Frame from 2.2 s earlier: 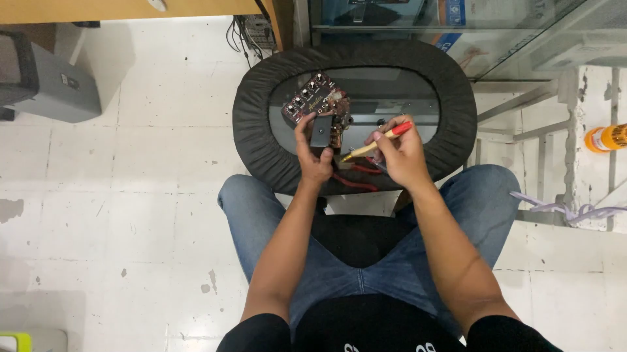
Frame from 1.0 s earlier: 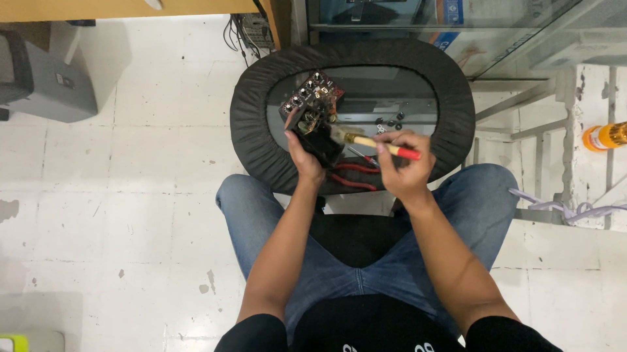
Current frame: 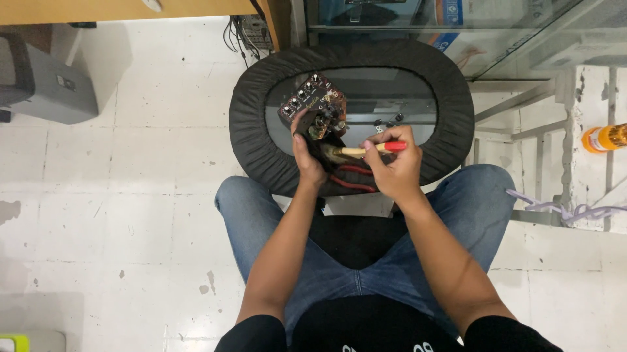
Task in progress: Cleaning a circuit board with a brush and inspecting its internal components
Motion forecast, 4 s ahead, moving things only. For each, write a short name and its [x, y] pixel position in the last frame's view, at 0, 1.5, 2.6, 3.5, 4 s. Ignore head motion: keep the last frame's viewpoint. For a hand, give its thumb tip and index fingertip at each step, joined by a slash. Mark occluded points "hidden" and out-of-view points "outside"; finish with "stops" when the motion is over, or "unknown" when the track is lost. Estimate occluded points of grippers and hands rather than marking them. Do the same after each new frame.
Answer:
wooden paintbrush with red tip: [362, 151] [364, 146] [359, 148] [387, 144] [343, 155]
black casing with wired circuit boards: [322, 135] [330, 132] [300, 125] [308, 141] [327, 140]
left hand: [296, 134]/[306, 105] [330, 149]/[318, 114] [288, 120]/[276, 108] [269, 124]/[311, 112] [298, 116]/[341, 121]
right hand: [367, 142]/[384, 141] [364, 134]/[372, 136] [371, 142]/[373, 141] [415, 151]/[418, 148] [341, 150]/[347, 149]

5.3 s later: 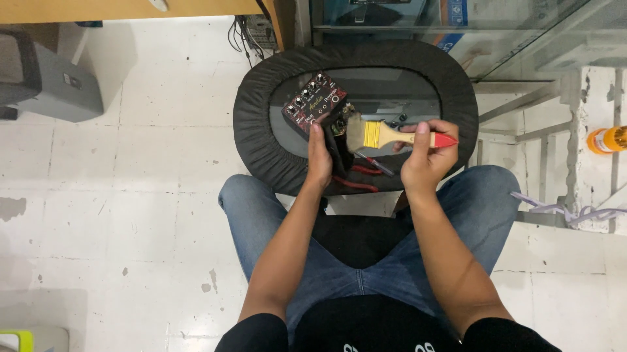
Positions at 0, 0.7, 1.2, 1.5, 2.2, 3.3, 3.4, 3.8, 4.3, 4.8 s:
wooden paintbrush with red tip: [400, 137] [394, 127] [401, 123] [399, 125] [424, 119] [411, 120] [418, 121] [416, 123] [391, 128] [376, 157]
black casing with wired circuit boards: [338, 142] [344, 147] [350, 148] [350, 148] [354, 154] [351, 152] [351, 152] [347, 151] [341, 148] [341, 141]
left hand: [317, 123]/[328, 109] [327, 130]/[339, 116] [334, 135]/[344, 118] [334, 135]/[343, 119] [338, 138]/[354, 122] [336, 137]/[349, 122] [336, 137]/[351, 122] [331, 135]/[346, 120] [322, 132]/[336, 118] [315, 132]/[331, 117]
right hand: [425, 123]/[424, 126] [418, 118]/[418, 118] [417, 121]/[416, 123] [414, 121]/[412, 124] [450, 89]/[445, 104] [424, 95]/[429, 110] [441, 96]/[434, 111] [440, 99]/[433, 114] [395, 125]/[397, 131] [387, 146]/[385, 154]

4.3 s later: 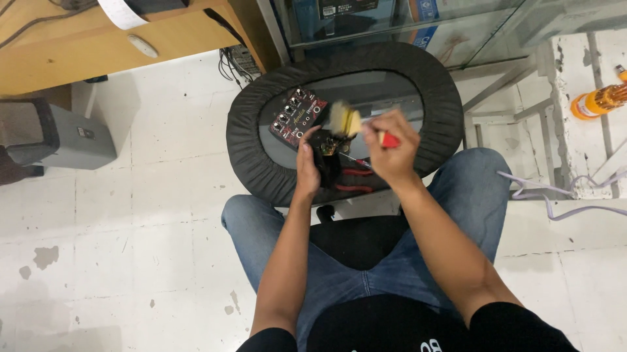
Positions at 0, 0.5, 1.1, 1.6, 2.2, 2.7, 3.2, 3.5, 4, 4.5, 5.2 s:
wooden paintbrush with red tip: [362, 128] [351, 158] [335, 168] [350, 173] [332, 159] [336, 154] [385, 130] [376, 136] [369, 144] [393, 130] [410, 117]
black casing with wired circuit boards: [326, 154] [326, 148] [311, 145] [304, 148] [310, 148] [310, 148] [315, 156] [313, 155] [310, 153] [319, 156] [321, 149]
left hand: [305, 143]/[317, 127] [299, 144]/[313, 127] [283, 138]/[292, 123] [266, 132]/[286, 121] [281, 136]/[294, 121] [280, 137]/[292, 120] [273, 133]/[314, 126] [272, 135]/[312, 127] [267, 139]/[310, 127] [278, 134]/[310, 128] [313, 158]/[309, 130]
right hand: [365, 125]/[368, 130] [358, 145]/[359, 153] [335, 165]/[337, 168] [342, 162]/[352, 170] [327, 158]/[333, 160] [333, 152]/[340, 156] [403, 107]/[399, 123] [385, 124]/[387, 136] [370, 135]/[375, 143] [410, 109]/[406, 124] [448, 108]/[434, 120]

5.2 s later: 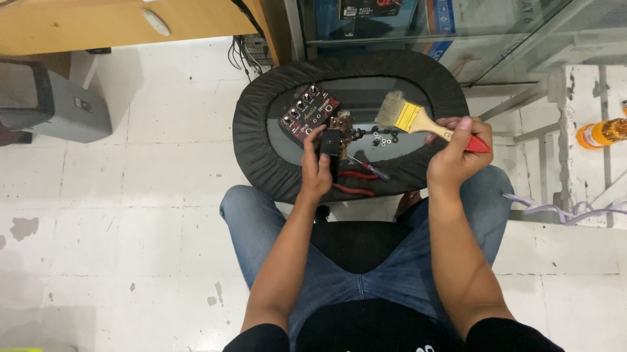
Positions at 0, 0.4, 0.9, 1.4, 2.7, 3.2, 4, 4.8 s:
wooden paintbrush with red tip: [429, 124] [406, 129] [443, 113] [401, 163] [381, 165] [383, 168] [387, 166] [388, 153]
black casing with wired circuit boards: [333, 147] [352, 154] [354, 152] [331, 159] [339, 150] [341, 154] [344, 153] [348, 152]
left hand: [324, 154]/[322, 126] [351, 173]/[343, 138] [348, 171]/[345, 137] [295, 126]/[346, 127] [356, 160]/[334, 125] [353, 156]/[341, 129] [359, 161]/[343, 129] [364, 160]/[350, 131]
right hand: [469, 119]/[452, 130] [420, 121]/[419, 128] [467, 105]/[457, 113] [385, 130]/[386, 115] [356, 137]/[360, 135] [359, 138]/[361, 137] [361, 139]/[366, 130] [399, 119]/[383, 125]

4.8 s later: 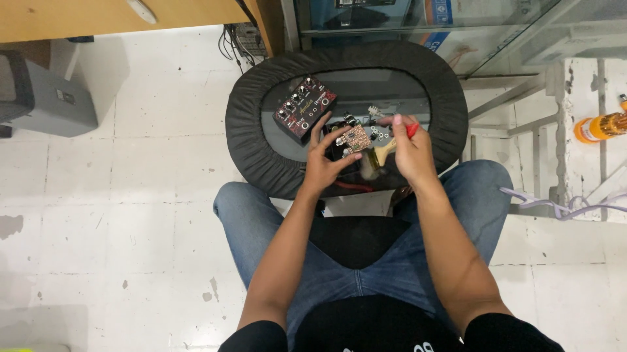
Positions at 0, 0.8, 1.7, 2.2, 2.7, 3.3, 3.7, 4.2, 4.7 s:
wooden paintbrush with red tip: [387, 150] [384, 145] [388, 143] [401, 137] [409, 137] [360, 167] [374, 150] [392, 139] [395, 138]
left hand: [362, 156]/[348, 127] [356, 151]/[344, 124] [356, 149]/[342, 123] [355, 151]/[338, 122] [322, 140]/[328, 126] [312, 140]/[336, 136] [329, 146]/[336, 129] [332, 148]/[338, 129] [334, 149]/[343, 127]
right hand: [398, 115]/[382, 121] [386, 138]/[387, 151] [393, 137]/[391, 149] [413, 126]/[407, 142] [438, 118]/[424, 136] [370, 161]/[364, 171] [382, 152]/[379, 158] [408, 138]/[399, 149] [409, 136]/[401, 147]

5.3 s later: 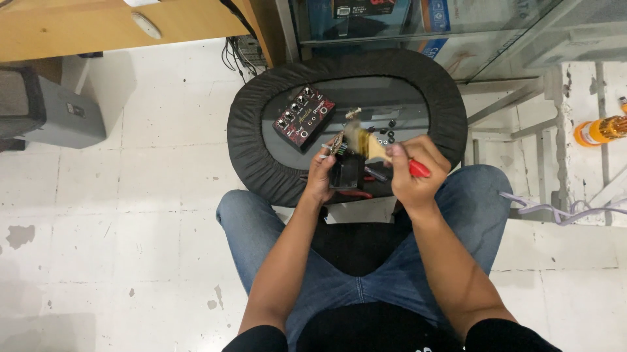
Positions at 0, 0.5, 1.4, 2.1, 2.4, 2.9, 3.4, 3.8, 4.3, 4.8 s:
wooden paintbrush with red tip: [384, 154] [400, 137] [448, 129] [458, 138] [412, 152] [392, 149] [398, 152] [401, 162] stops
black casing with wired circuit boards: [347, 163] [350, 162] [358, 169] [348, 164] [336, 160] [343, 155] [355, 152] [356, 157] [364, 154] [362, 158]
left hand: [334, 153]/[339, 136] [337, 154]/[343, 138] [347, 162]/[356, 145] [361, 178]/[354, 149] [348, 174]/[338, 147] [352, 174]/[344, 144] [366, 167]/[355, 137] [361, 172]/[357, 144] [375, 155]/[368, 126] [367, 145]/[362, 131]
right hand: [397, 141]/[389, 156] [409, 130]/[403, 144] [490, 115]/[465, 131] [509, 107]/[478, 127] [402, 111]/[395, 121] [365, 130]/[362, 124] [377, 129]/[377, 117] [376, 141]/[380, 127] [371, 144]/[372, 130] [377, 138]/[375, 134]

